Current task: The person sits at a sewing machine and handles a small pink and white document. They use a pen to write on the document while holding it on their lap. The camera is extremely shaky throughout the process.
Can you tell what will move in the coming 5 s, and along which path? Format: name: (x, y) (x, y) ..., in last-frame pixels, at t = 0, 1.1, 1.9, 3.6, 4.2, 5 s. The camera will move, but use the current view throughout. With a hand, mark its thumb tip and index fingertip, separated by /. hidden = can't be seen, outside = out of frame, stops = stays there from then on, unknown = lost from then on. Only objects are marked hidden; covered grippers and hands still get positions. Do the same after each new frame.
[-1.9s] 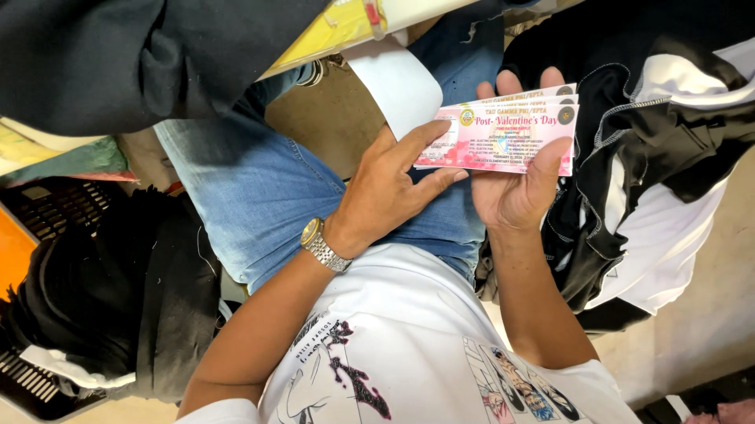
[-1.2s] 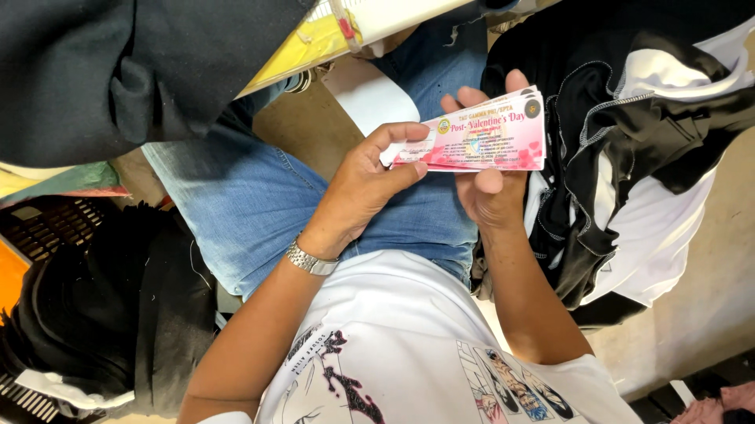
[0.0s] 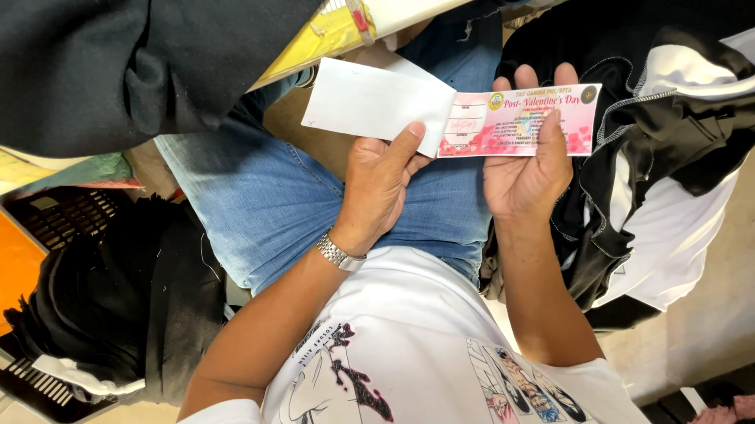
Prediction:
pink and white ticket booklet: (454, 120) (445, 109) (458, 110) (345, 61) (265, 55) (240, 94)
left hand: (419, 125)/(424, 101) (408, 112)/(416, 98) (427, 111)/(425, 95) outside (234, 44)/(216, 44) (226, 116)/(198, 76)
right hand: (557, 116)/(566, 74) (545, 106)/(542, 69) (532, 118)/(516, 84) (313, 75)/outside (425, 14)/outside (391, 49)/outside

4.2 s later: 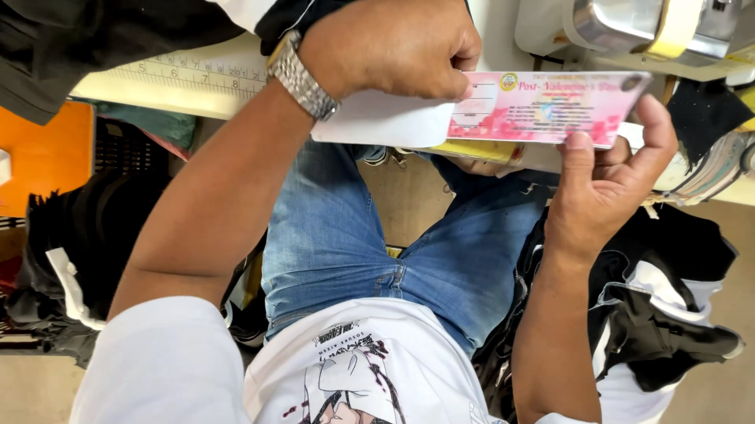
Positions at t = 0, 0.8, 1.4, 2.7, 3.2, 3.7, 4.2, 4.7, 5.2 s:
pink and white ticket booklet: (472, 108) (446, 119) (445, 105) (453, 111) stops
left hand: (465, 94)/(448, 90) (436, 124)/(449, 96) (442, 167)/(467, 111) (566, 210)/(592, 195) (543, 200)/(570, 195) (543, 202)/(570, 197) (546, 202)/(574, 198) (548, 206)/(572, 201) (535, 206)/(567, 200)
right hand: (578, 132)/(638, 103) (547, 139)/(557, 117) (449, 157)/(496, 100) outside outside outside outside outside outside

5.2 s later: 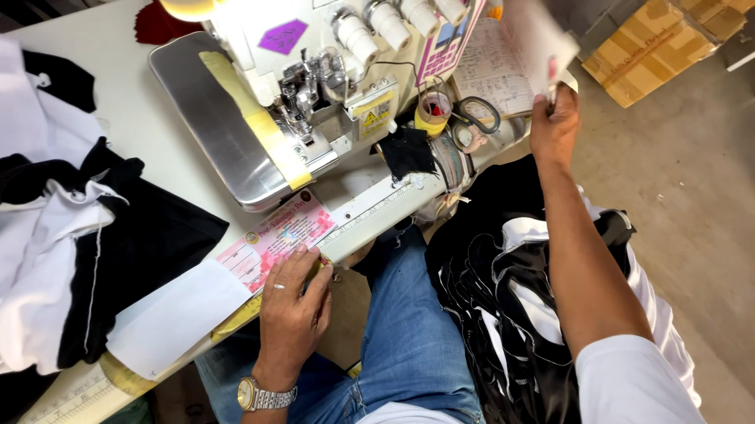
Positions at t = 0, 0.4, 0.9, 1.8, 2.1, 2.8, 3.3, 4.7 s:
pink and white ticket booklet: (234, 269) (234, 269) (230, 278) (202, 282) (203, 278) (221, 269) stops
clear multicolor pen with olive grip: (552, 82) (513, 108) (440, 151) (202, 289) (194, 274) (159, 256) (148, 260) (160, 262)
notebook with red cover: (507, 61) (482, 77) hidden hidden hidden hidden hidden hidden
left hand: (322, 283)/(330, 267) (324, 299)/(326, 288) (166, 314)/(166, 292) (126, 312)/(97, 312) (135, 312)/(82, 290) (149, 308)/(99, 288) (131, 316)/(111, 321) (126, 314)/(112, 326)
right hand: (540, 98)/(542, 87) (516, 121)/(517, 96) (498, 216)/(499, 227) (155, 308)/(162, 287) (149, 282)/(152, 262) (135, 279)/(149, 258) (120, 278)/(160, 256) (132, 287)/(169, 272)

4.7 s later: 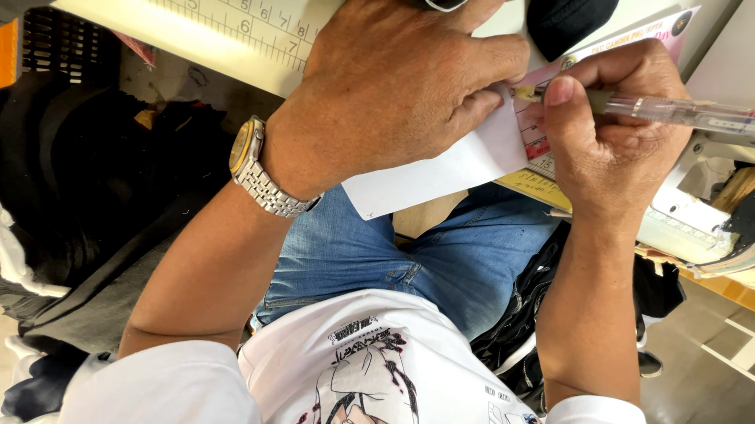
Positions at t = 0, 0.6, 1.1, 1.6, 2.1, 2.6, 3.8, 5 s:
clear multicolor pen with olive grip: (646, 108) (655, 106) (659, 107) (667, 103) (665, 100) (675, 100) (674, 95) (698, 85)
left hand: (502, 88)/(478, 81) (500, 88)/(473, 80) (504, 92)/(484, 79) (494, 86)/(484, 83) (499, 90)/(480, 81) (496, 87)/(484, 83) (500, 97)/(497, 88) (507, 83)/(496, 87)
right hand: (563, 75)/(567, 91) (565, 68)/(576, 86) (572, 74)/(580, 95) (586, 65)/(589, 82) (574, 63)/(583, 81) (607, 72)/(596, 96) (601, 52)/(602, 92) (619, 47)/(621, 70)

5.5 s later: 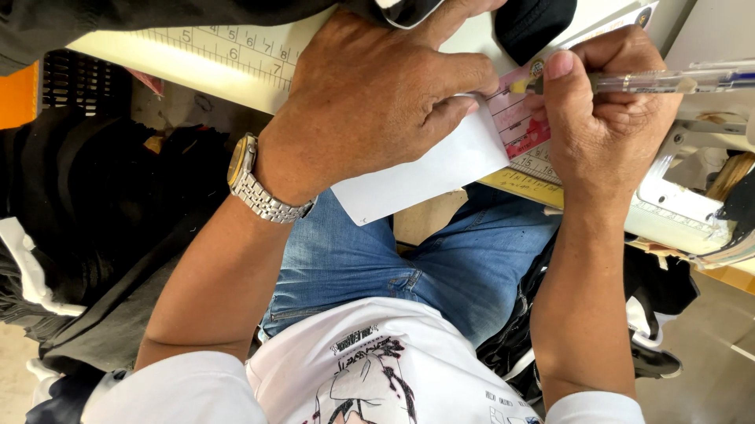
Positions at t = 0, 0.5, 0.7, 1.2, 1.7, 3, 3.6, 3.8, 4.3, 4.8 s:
pink and white ticket booklet: (499, 118) (498, 117) (499, 117) (498, 118) (499, 118) (500, 122) (501, 128) (504, 137) (528, 141) (546, 135)
clear multicolor pen with olive grip: (639, 82) (648, 84) (651, 82) (652, 84) (655, 84) (682, 79) (539, 199) (564, 203) (581, 214) (576, 226)
left hand: (471, 95)/(469, 93) (471, 96)/(461, 94) (470, 95)/(459, 97) (470, 93)/(466, 94) (472, 97)/(467, 94) (470, 95)/(476, 95) (474, 95)/(524, 0) (466, 86)/outside (490, 220)/(545, 134) (538, 179)/(535, 144)
right hand: (560, 54)/(569, 75) (572, 48)/(578, 75) (572, 48)/(578, 75) (575, 47)/(580, 74) (579, 45)/(582, 72) (583, 41)/(580, 75) (497, 159)/(518, 123) (530, 178)/(569, 126) (585, 150)/(584, 143) (581, 157)/(570, 164)

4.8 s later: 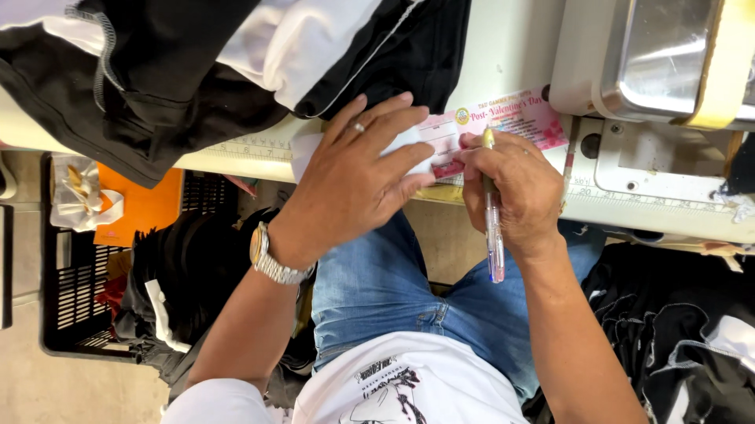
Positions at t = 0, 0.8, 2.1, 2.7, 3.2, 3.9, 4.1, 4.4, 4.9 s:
clear multicolor pen with olive grip: (492, 208) (509, 216) (532, 212) (547, 193) (587, 167) (562, 264) (558, 261) (555, 256) (557, 203)
left hand: (431, 175)/(427, 152) (416, 152)/(423, 120) (401, 144)/(403, 133) (401, 145)/(401, 135) (406, 145)/(399, 139) (409, 141)/(413, 142) (409, 145)/(415, 140) stops
right hand: (477, 155)/(464, 161) (496, 175)/(491, 173) (482, 183)/(488, 143) (497, 157)/(503, 125) (554, 155)/(538, 119) (518, 256)/(516, 232) (515, 254)/(513, 229) (507, 243)/(510, 221) (503, 181)/(508, 168)

